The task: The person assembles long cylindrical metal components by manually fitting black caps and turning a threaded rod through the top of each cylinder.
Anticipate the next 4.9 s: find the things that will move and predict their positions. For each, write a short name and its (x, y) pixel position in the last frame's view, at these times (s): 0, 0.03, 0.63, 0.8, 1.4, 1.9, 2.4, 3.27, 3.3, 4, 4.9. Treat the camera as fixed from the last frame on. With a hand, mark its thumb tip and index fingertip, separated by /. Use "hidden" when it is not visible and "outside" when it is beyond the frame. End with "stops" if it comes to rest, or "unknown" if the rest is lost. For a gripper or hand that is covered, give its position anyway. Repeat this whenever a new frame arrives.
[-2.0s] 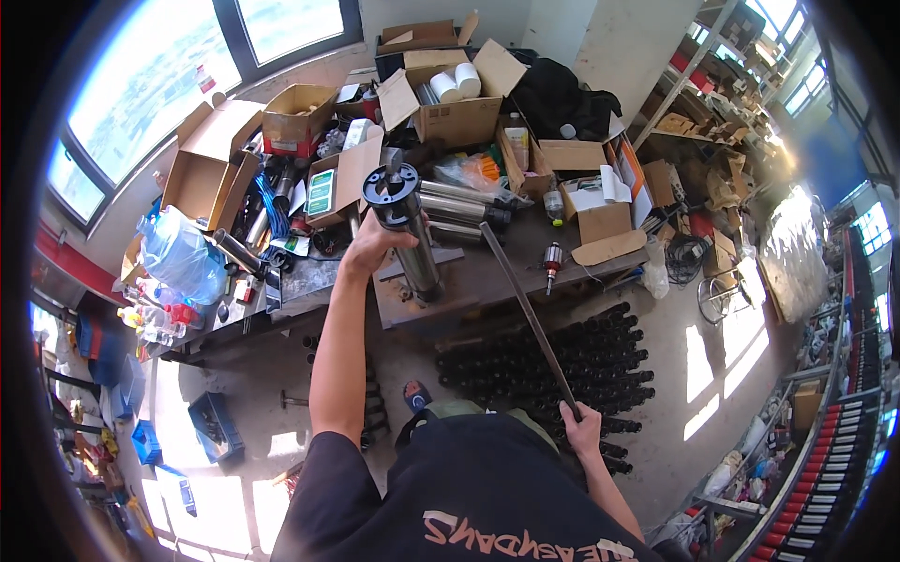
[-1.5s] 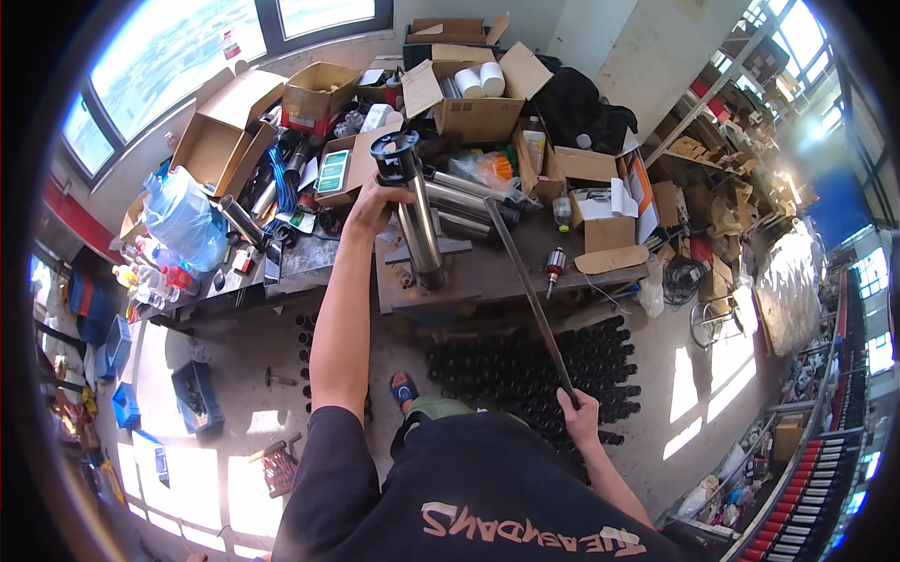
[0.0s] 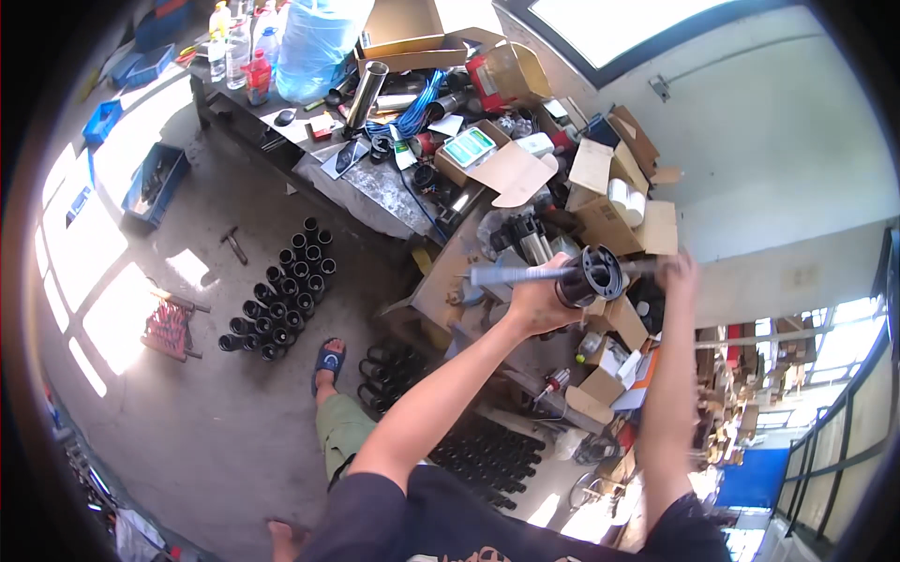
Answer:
steel cylinder with black end caps: (523, 295) (520, 297) (547, 306) (546, 314) (553, 308) (525, 291) (555, 313) (576, 312) (571, 309) (526, 290) (540, 306)
long dark metal rod: (577, 271) (576, 264) (593, 239) (613, 242) (595, 284) (561, 228) (610, 281) (555, 340) (549, 334) (502, 278) (592, 282)
left hand: (584, 314)/(581, 281) (578, 301)/(573, 269) (597, 325)/(595, 287) (606, 325)/(597, 285) (565, 363)/(547, 367) (501, 275)/(491, 260) (524, 172)/(555, 162) (608, 211)/(594, 206) (614, 215)/(601, 211) (366, 308)/(362, 328) (514, 216)/(508, 182)
right hand: (645, 230)/(643, 230) (645, 258)/(644, 256) (537, 108)/(517, 56) (575, 111)/(547, 77) (615, 195)/(613, 199) (633, 194)/(629, 193) (628, 377)/(622, 377) (488, 459)/(479, 482) (462, 451)/(455, 476) (577, 298)/(609, 300) (651, 354)/(656, 343)

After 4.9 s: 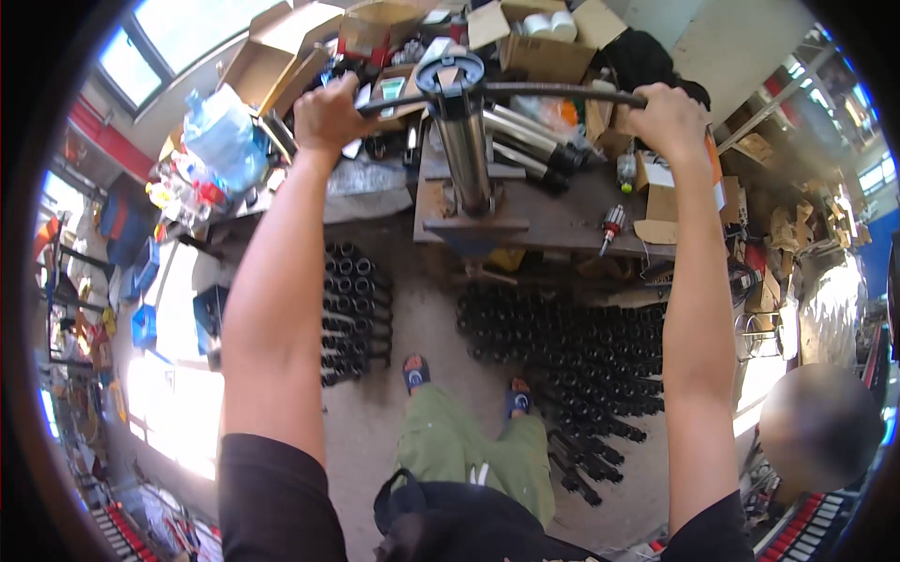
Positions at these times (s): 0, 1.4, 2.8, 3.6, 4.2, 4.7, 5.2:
steel cylinder with black end caps: (465, 148) (476, 139) (471, 226) (466, 220) (419, 212) (384, 190) (416, 219)
long dark metal rod: (489, 89) (537, 53) (586, 290) (593, 246) (582, 246) stops
left hand: (382, 106)/(349, 92) (501, 189)/(514, 166) (425, 211)/(492, 249) (414, 223)/(505, 238) (378, 211)/(443, 224) (338, 212)/(396, 188) (385, 211)/(449, 210)
right hand: (634, 107)/(634, 95) (635, 130)/(646, 130) (561, 347)/(562, 361) (563, 286)/(552, 289) (570, 384)/(577, 387) (555, 366)/(559, 366) (564, 369)/(570, 369)

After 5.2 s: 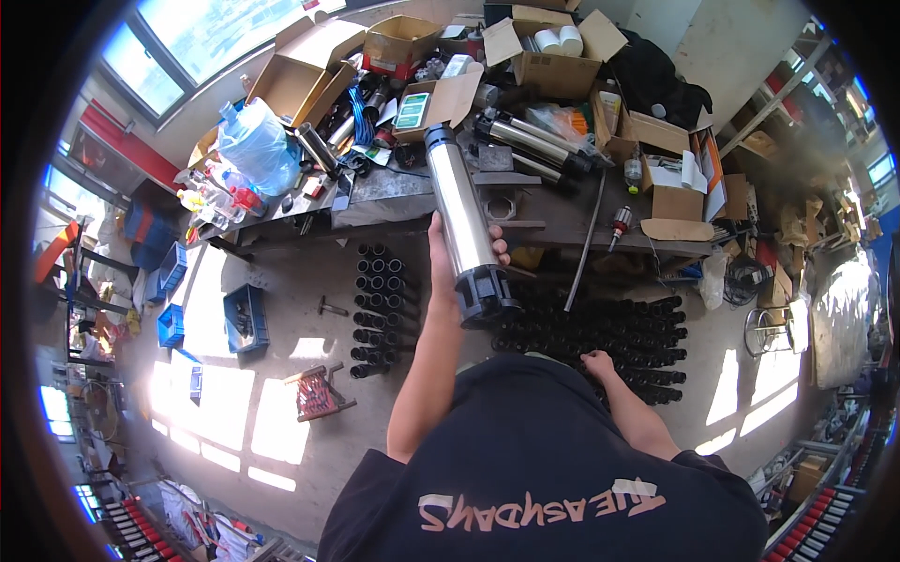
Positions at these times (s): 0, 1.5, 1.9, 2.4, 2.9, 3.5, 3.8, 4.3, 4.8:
steel cylinder with black end caps: (461, 218) (487, 203) (477, 194) (486, 213) (486, 211) (494, 208) (498, 200) (494, 189) (502, 185)
left hand: (438, 212)/(487, 211) (472, 193)/(509, 208) (462, 195)/(498, 202) (465, 205)/(492, 215) (464, 198)/(488, 208) (473, 202)/(505, 213) (476, 216)/(504, 207) (486, 224)/(483, 192) (484, 209)/(478, 187)
right hand: (582, 355)/(587, 357) (564, 354)/(568, 355) (575, 369)/(582, 370) (566, 361)/(573, 361) (569, 362)/(573, 363) (565, 361)/(571, 361) stops

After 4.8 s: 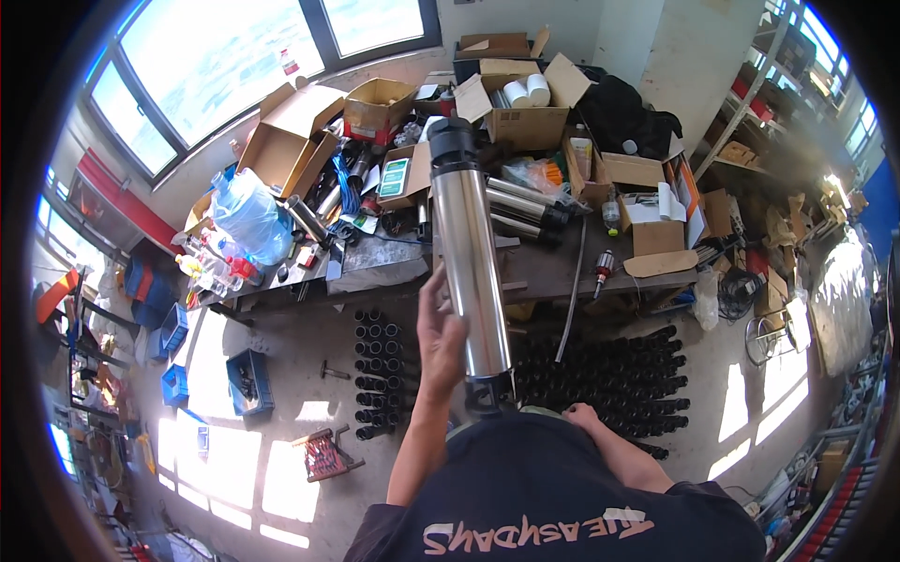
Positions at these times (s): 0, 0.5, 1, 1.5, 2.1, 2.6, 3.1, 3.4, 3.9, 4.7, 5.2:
steel cylinder with black end caps: (470, 264) (468, 277) (455, 272) (461, 263) (477, 270) (479, 263) (473, 262) (506, 279) (640, 511) (581, 491) hidden
left hand: (454, 293)/(450, 267) (436, 267)/(482, 278) (425, 270)/(477, 276) (428, 267)/(487, 255) (453, 252)/(481, 261) (451, 242)/(485, 250) (448, 240)/(483, 253) (507, 298)/(533, 289) (601, 515)/(630, 499) (391, 433)/(387, 434) (407, 425)/(391, 424)
right hand: (560, 413)/(566, 412) (570, 414)/(576, 414) (557, 409)/(563, 408) (568, 416)/(574, 416) (573, 412)/(576, 414) (576, 411)/(580, 413) (573, 404)/(577, 406) (572, 362)/(576, 362) (660, 513)/(678, 515) (578, 515)/(580, 525) (608, 346)/(607, 348)

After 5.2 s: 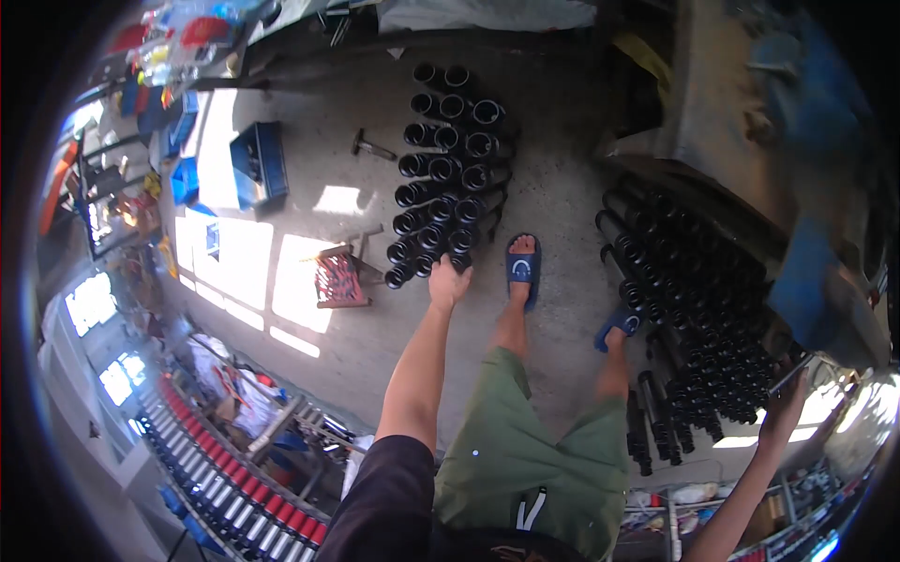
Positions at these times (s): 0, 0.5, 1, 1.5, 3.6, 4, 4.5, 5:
long dark metal rod: (849, 334) (844, 352) (845, 425) (846, 482) hidden hidden hidden hidden
steel cylinder with black end caps: (468, 250) (484, 387) hidden hidden hidden hidden hidden hidden
left hand: (469, 273)/(445, 261) (456, 468)/(444, 440) unknown
right hand: (801, 374)/(794, 358) (774, 380)/(763, 382) (765, 448)/(746, 459) (737, 506)/(722, 513) unknown

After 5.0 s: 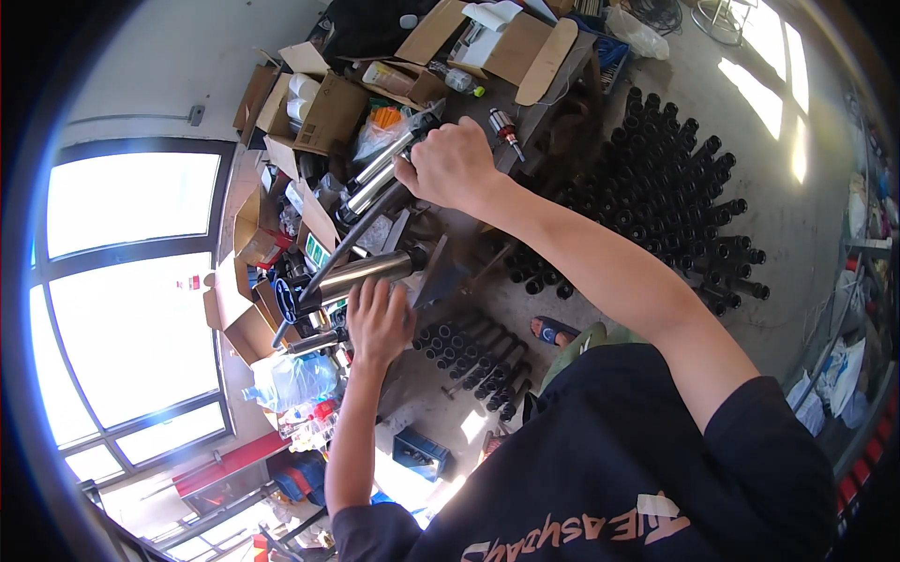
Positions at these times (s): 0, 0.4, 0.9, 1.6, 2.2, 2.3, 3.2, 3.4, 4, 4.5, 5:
long dark metal rod: (352, 236) (352, 254) (332, 184) (554, 212) (543, 194) (543, 194) (477, 182) (448, 181) (388, 214) (541, 189) (542, 169)
steel cylinder with black end caps: (354, 277) (357, 283) (360, 283) (413, 317) (385, 319) (385, 322) (380, 295) (369, 270) (375, 271) (337, 314) (371, 319)
left hand: (383, 306)/(372, 288) (364, 287)/(360, 274) (373, 312)/(351, 288) (388, 332)/(423, 307) (358, 337)/(387, 299) (358, 338)/(386, 300) (352, 289)/(372, 271) (337, 264)/(357, 255) (352, 264)/(355, 252) (343, 345)/(338, 289) (364, 346)/(372, 284)
right hand: (397, 164)/(438, 171) (401, 179)/(441, 184) (355, 73)/(399, 74) (615, 246)/(637, 258) (600, 234)/(614, 242) (601, 233)/(614, 242) (587, 203)/(609, 208) (557, 157)/(580, 151) (472, 151)/(488, 129) (615, 223)/(639, 233) (592, 221)/(603, 231)

